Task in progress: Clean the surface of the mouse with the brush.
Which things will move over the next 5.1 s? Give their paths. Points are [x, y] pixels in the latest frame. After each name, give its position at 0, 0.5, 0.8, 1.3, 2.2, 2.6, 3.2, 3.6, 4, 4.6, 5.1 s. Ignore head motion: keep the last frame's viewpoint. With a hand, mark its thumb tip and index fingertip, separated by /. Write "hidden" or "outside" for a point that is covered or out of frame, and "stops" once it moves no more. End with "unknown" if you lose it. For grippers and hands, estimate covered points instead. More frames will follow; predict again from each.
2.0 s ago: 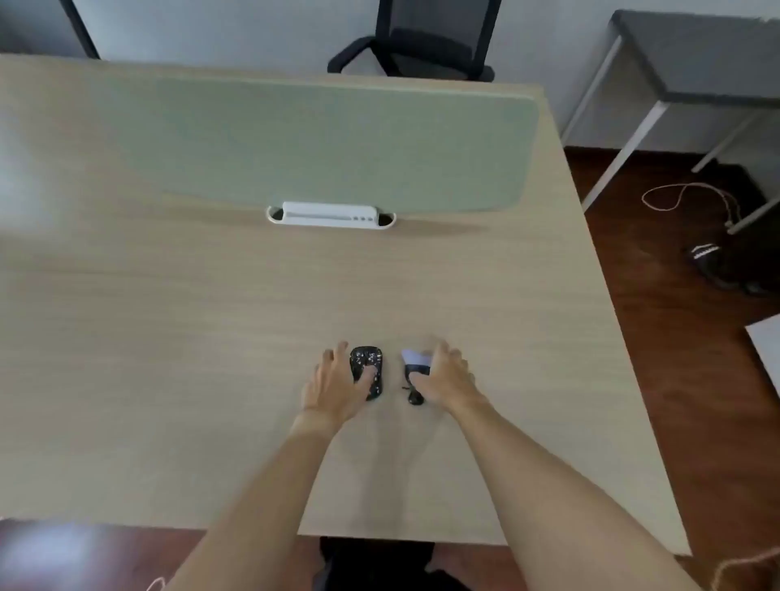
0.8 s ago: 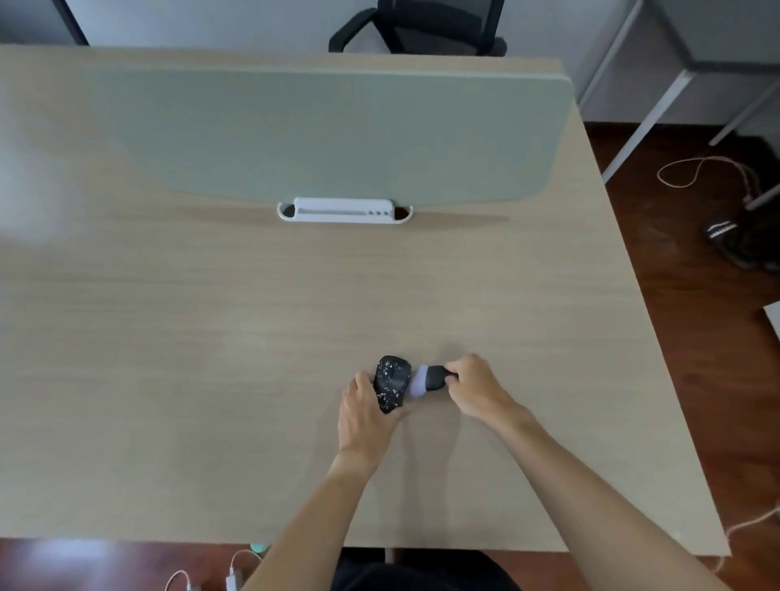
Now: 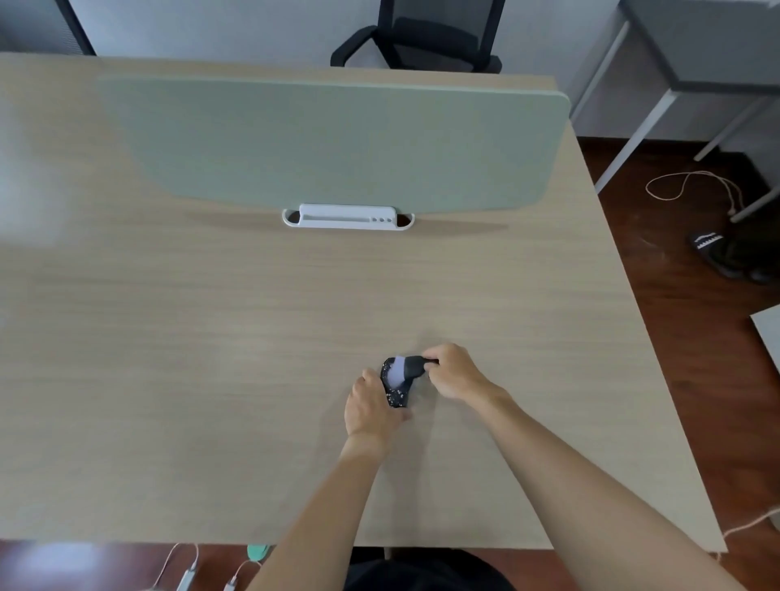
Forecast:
small black brush with lavender bristles: [412, 367] [413, 373] [427, 366] [419, 386] [394, 388] [403, 349] [393, 361] [409, 351] [422, 347] [405, 348] [418, 384]
left hand: [412, 411]/[379, 388] [413, 415]/[380, 388] [411, 415]/[380, 390] [410, 393]/[380, 395] [412, 406]/[370, 368] [411, 402]/[378, 386] [405, 414]/[389, 387] [407, 405]/[385, 390] [404, 409]/[385, 390] [412, 412]/[394, 391] [415, 404]/[389, 398]
right hand: [440, 369]/[440, 379] [441, 373]/[439, 384] [455, 369]/[453, 370] [452, 389]/[445, 392] [419, 382]/[419, 389] [427, 350]/[418, 345] [421, 353]/[407, 357] [433, 339]/[420, 343] [444, 336]/[435, 338] [428, 340]/[415, 340] [445, 381]/[433, 380]

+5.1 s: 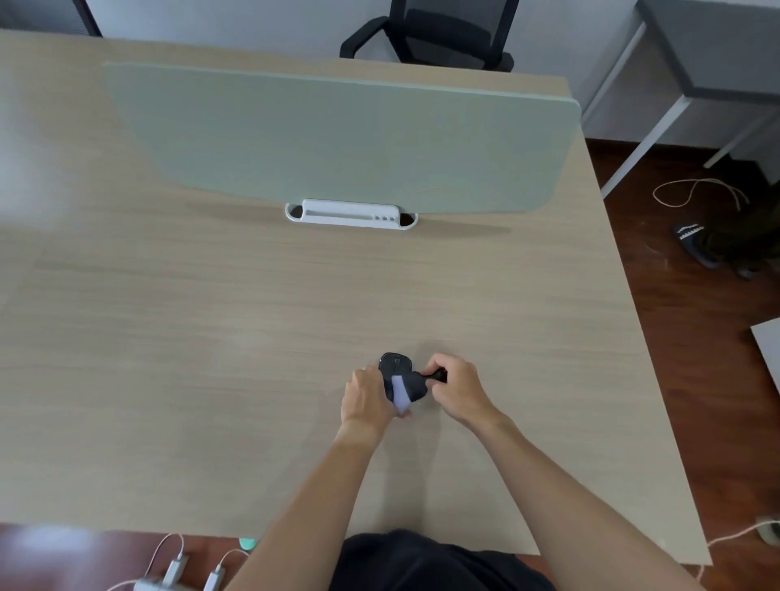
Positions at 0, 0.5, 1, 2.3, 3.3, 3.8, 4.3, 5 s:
small black brush with lavender bristles: [414, 386] [423, 382] [423, 355] [404, 335] [416, 355] [412, 374] [418, 383] [426, 396]
left hand: [410, 407]/[385, 399] [413, 406]/[379, 390] [414, 407]/[376, 383] [413, 398]/[381, 390] [390, 411]/[397, 364] [400, 411]/[389, 369] [368, 381]/[397, 353] [385, 390]/[383, 371]
right hand: [441, 384]/[429, 383] [452, 389]/[437, 386] [447, 354]/[436, 354] [416, 333]/[412, 343] [427, 341]/[444, 371] [430, 372]/[422, 380] [439, 384]/[425, 378] [450, 403]/[440, 400]

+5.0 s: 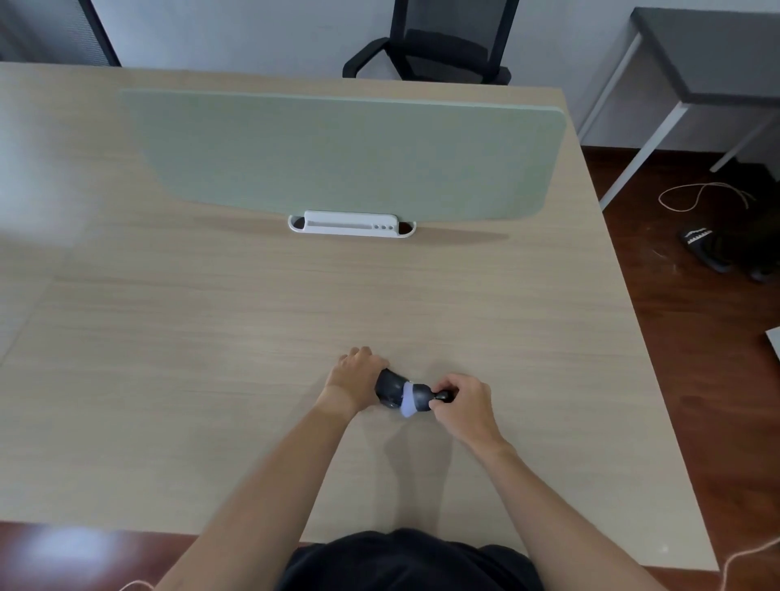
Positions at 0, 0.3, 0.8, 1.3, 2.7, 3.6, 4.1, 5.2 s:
black computer mouse: [390, 388] [387, 383] [389, 383] [392, 386] [385, 386] [382, 385] [380, 385] [373, 385]
small black brush with lavender bristles: [422, 397] [406, 390] [408, 394] [425, 373] [404, 385] [404, 383] [393, 378] [405, 389]
left hand: [382, 393]/[381, 374] [380, 397]/[376, 375] [377, 398]/[371, 378] [384, 402]/[369, 377] [374, 409]/[368, 390] [361, 400]/[367, 374] [384, 402]/[373, 364] [384, 414]/[364, 347]
right hand: [446, 404]/[436, 401] [426, 393]/[415, 386] [431, 401]/[422, 397] [446, 385]/[438, 379] [425, 390]/[415, 382] [418, 375]/[412, 377] [407, 375]/[405, 376] [420, 380]/[409, 385]

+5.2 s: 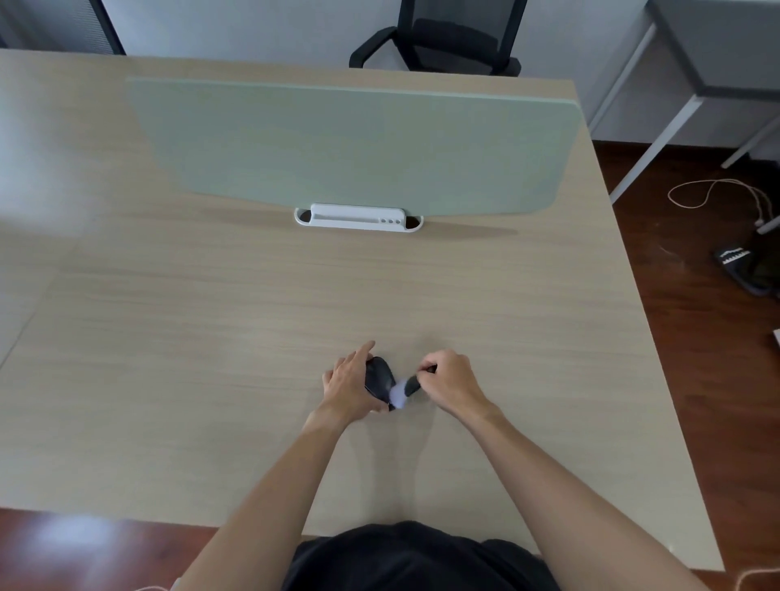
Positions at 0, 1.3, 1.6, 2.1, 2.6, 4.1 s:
small black brush with lavender bristles: [412, 385] [386, 359] [396, 359] [402, 348] [402, 350] [405, 372]
left hand: [390, 409]/[371, 342] [398, 409]/[366, 380] [392, 409]/[369, 389] [372, 397]/[372, 381] [363, 396]/[373, 382] [377, 403]/[355, 341]
right hand: [427, 376]/[416, 382] [393, 361]/[398, 376] [409, 356]/[410, 367] [414, 349]/[416, 363] [416, 352]/[404, 356] [424, 371]/[413, 373]

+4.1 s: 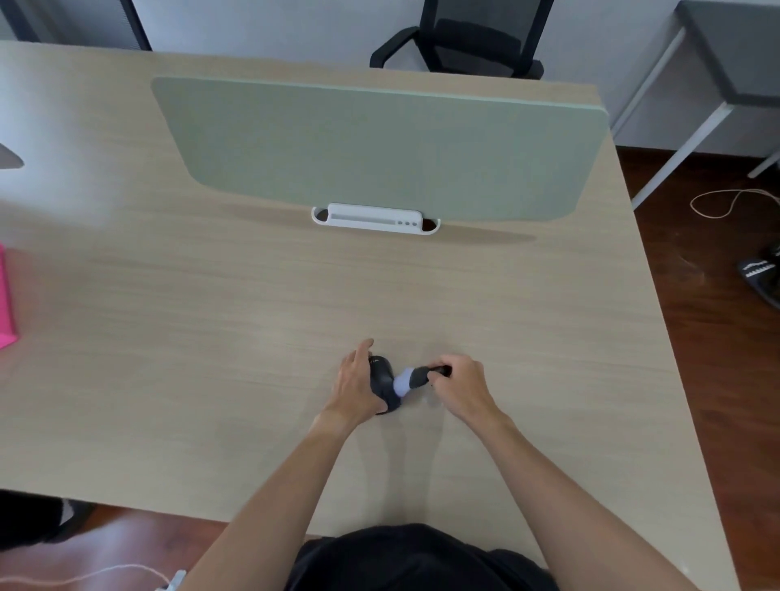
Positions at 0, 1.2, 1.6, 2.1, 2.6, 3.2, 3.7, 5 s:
small black brush with lavender bristles: [418, 377] [396, 348] [412, 370] [405, 383] [418, 372] [396, 368] [400, 374] [381, 364]
left hand: [389, 406]/[369, 343] [392, 403]/[372, 370] [376, 393]/[378, 349] [368, 409]/[362, 374] [366, 411]/[361, 372] [361, 413]/[365, 372] [382, 408]/[370, 354] [385, 410]/[347, 344]
right hand: [438, 377]/[426, 378] [408, 353]/[408, 367] [431, 366]/[425, 373] [431, 387]/[410, 373] [443, 383]/[423, 372] [414, 367]/[405, 364] [415, 372]/[408, 368] [386, 375]/[407, 389]

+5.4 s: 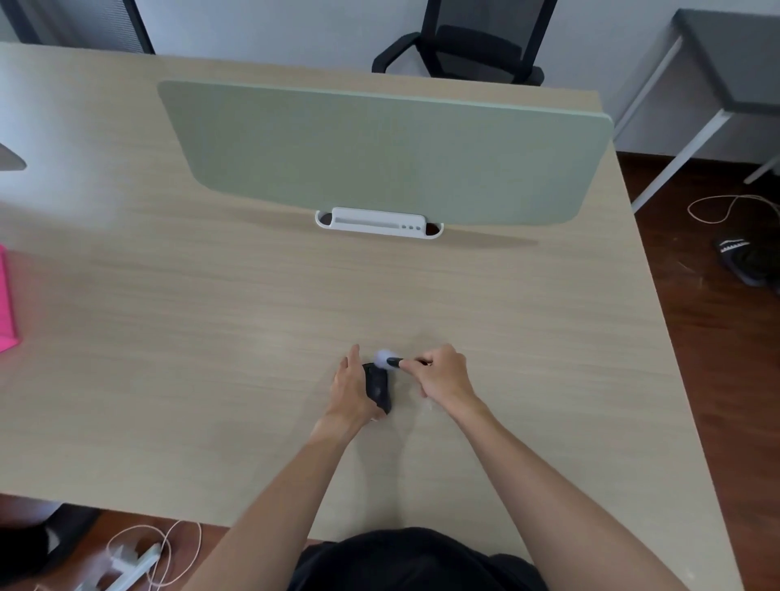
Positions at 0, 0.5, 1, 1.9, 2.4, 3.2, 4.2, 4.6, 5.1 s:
small black brush with lavender bristles: [395, 362] [402, 375] [397, 405] [401, 378] [406, 383] [423, 365] [395, 371] [387, 358] [370, 352]
left hand: [384, 418]/[352, 345] [386, 409]/[369, 350] [384, 411]/[363, 388] [375, 408]/[379, 374] [368, 401]/[379, 390] [369, 402]/[376, 383] [379, 408]/[370, 381] [383, 408]/[371, 398] [383, 407]/[348, 352]
right hand: [401, 364]/[425, 384] [416, 377]/[423, 393] [411, 400]/[422, 408] [410, 385]/[427, 399] [416, 395]/[433, 406] [434, 370]/[443, 398] [397, 379]/[393, 380] [396, 366]/[390, 378] [373, 353]/[377, 361]

